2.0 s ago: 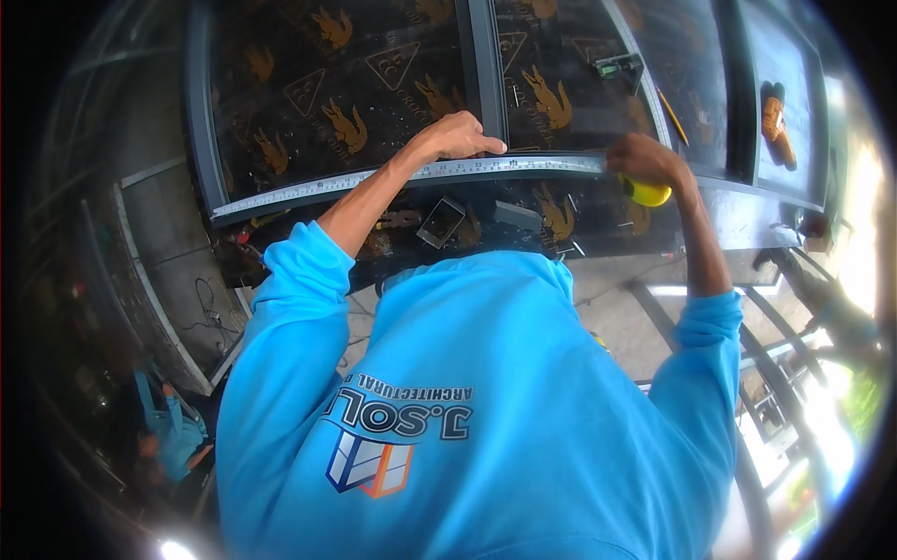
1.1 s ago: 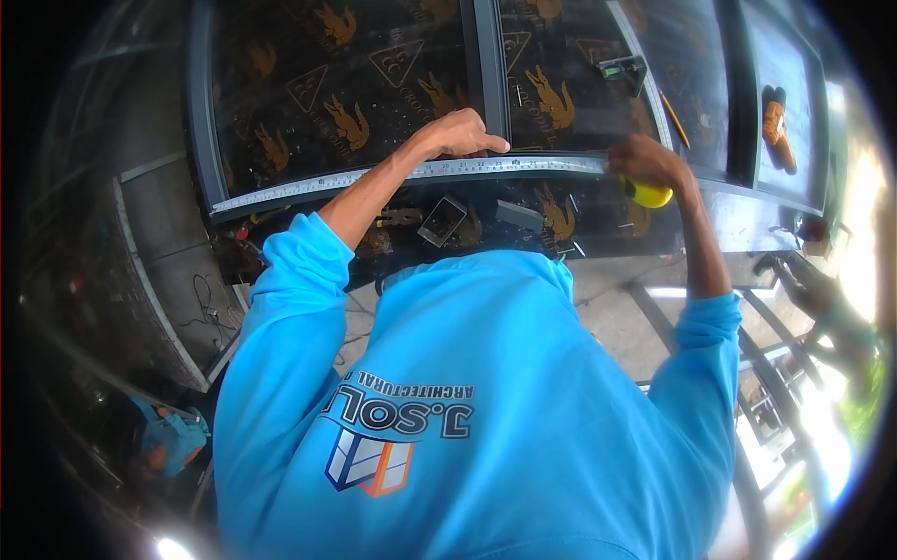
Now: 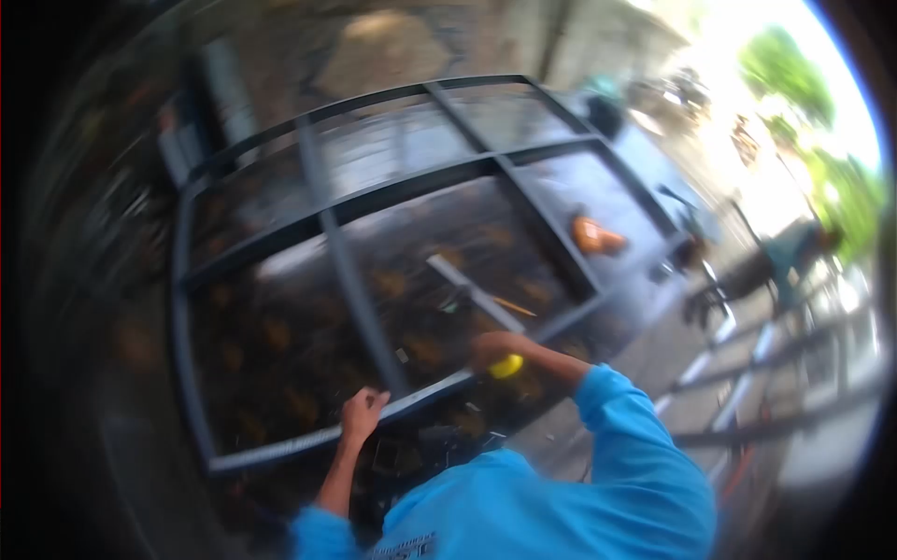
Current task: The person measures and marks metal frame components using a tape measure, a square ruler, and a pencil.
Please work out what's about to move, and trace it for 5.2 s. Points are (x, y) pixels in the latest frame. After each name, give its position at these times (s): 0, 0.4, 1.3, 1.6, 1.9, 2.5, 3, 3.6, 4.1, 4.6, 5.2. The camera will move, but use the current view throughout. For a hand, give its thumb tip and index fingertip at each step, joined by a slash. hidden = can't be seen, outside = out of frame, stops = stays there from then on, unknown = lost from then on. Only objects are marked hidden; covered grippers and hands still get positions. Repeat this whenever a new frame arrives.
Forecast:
yellow tape measure: (506, 365) (505, 352) (483, 357) (484, 358) (485, 359) (486, 360) (496, 360) (509, 362) (503, 362) (495, 365) (504, 367)
left hand: (385, 397)/(376, 400) (392, 507)/(386, 510) (375, 481)/(374, 481) (400, 490)/(399, 492) (412, 508)/(411, 507) (396, 463)/(391, 463) (348, 414)/(339, 401) (346, 429)/(342, 428) (343, 429)/(340, 425) (392, 392)/(382, 400) (390, 412)/(389, 405)
right hand: (487, 368)/(479, 364) (479, 362)/(479, 359) (465, 376)/(463, 372) (447, 390)/(444, 386) (438, 400)/(435, 397) (466, 368)/(461, 366) (473, 359)/(466, 353) (489, 362)/(485, 363) (486, 360)/(481, 364) (475, 363)/(473, 364) (466, 365)/(469, 363)

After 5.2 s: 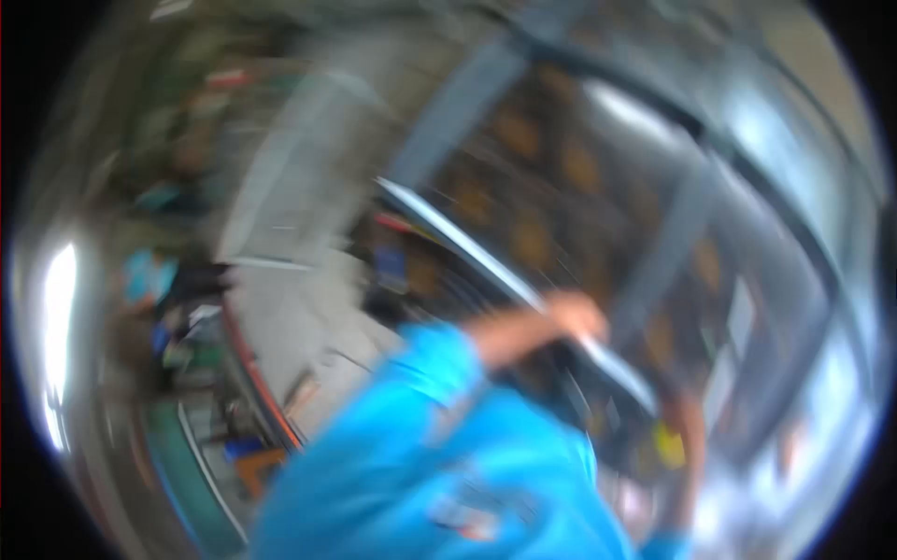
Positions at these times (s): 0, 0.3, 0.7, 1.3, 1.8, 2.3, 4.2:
yellow tape measure: (669, 444) (675, 435) (675, 438) (677, 436) (678, 437) (676, 433) (606, 487)
left hand: (586, 347)/(591, 340) (587, 337)/(590, 333) (582, 342)/(593, 339) (585, 341)/(591, 336) (586, 340)/(592, 338) (587, 339)/(593, 337) (541, 427)/(535, 416)
right hand: (660, 397)/(661, 397) (667, 398)/(668, 403) (666, 404)/(666, 410) (663, 408)/(664, 407) (667, 407)/(666, 409) (666, 401)/(666, 406) (614, 456)/(610, 429)

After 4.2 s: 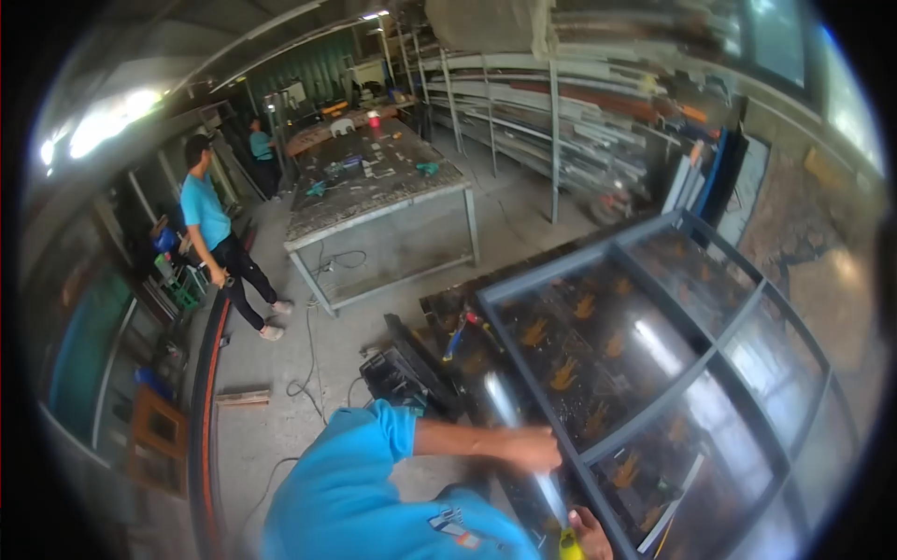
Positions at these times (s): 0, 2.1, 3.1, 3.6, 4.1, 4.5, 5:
yellow tape measure: (570, 546) hidden hidden hidden hidden (704, 508) (704, 508)
combination square ruler: (670, 510) hidden hidden hidden hidden (685, 392) (553, 446)
yellow pencil: (662, 540) hidden hidden hidden hidden (691, 469) (549, 484)

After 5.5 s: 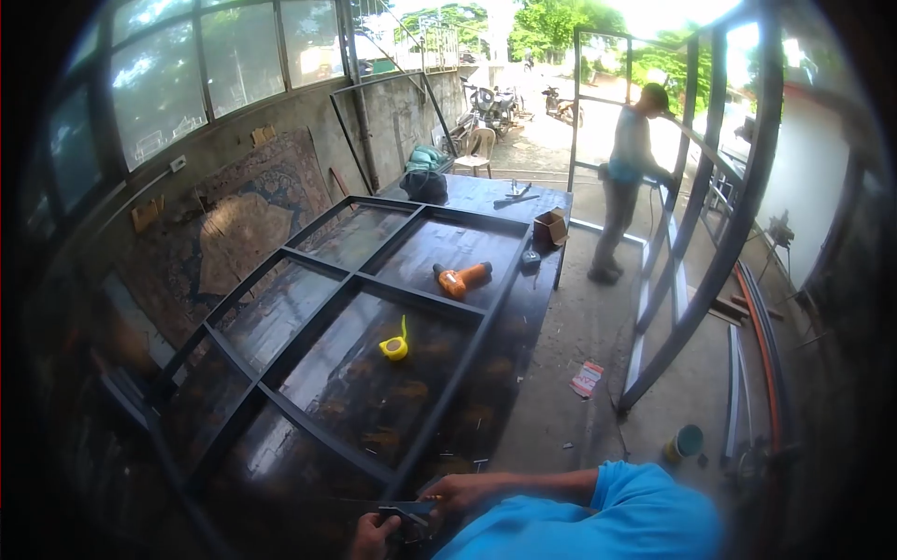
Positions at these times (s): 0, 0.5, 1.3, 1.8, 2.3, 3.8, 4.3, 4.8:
combination square ruler: (399, 512) (386, 514) (378, 531) (362, 549) outside (396, 505) (440, 418) (414, 474)
yellow pencil: (430, 498) (412, 509) (402, 530) hidden hidden (464, 514) hidden hidden
rectangular metal tube offcut: (408, 527) (408, 527) (408, 527) (408, 527) (408, 527) (408, 527) (408, 527) (408, 559)
gray metal tube offcut: (431, 487) (431, 487) (431, 487) (431, 487) (431, 487) (431, 487) (426, 491) (434, 546)
left hand: (398, 516)/(399, 517) (393, 522)/(397, 521) (393, 541)/(400, 540) (384, 558)/(389, 553) outside (404, 525)/(376, 508) (448, 497)/(434, 485) (439, 553)/(428, 550)
right hand: (435, 515)/(419, 510) (410, 526)/(386, 505) (398, 538)/(377, 522) (391, 557)/(366, 541) outside (447, 515)/(450, 521) (480, 444)/(481, 454) (461, 464)/(463, 469)

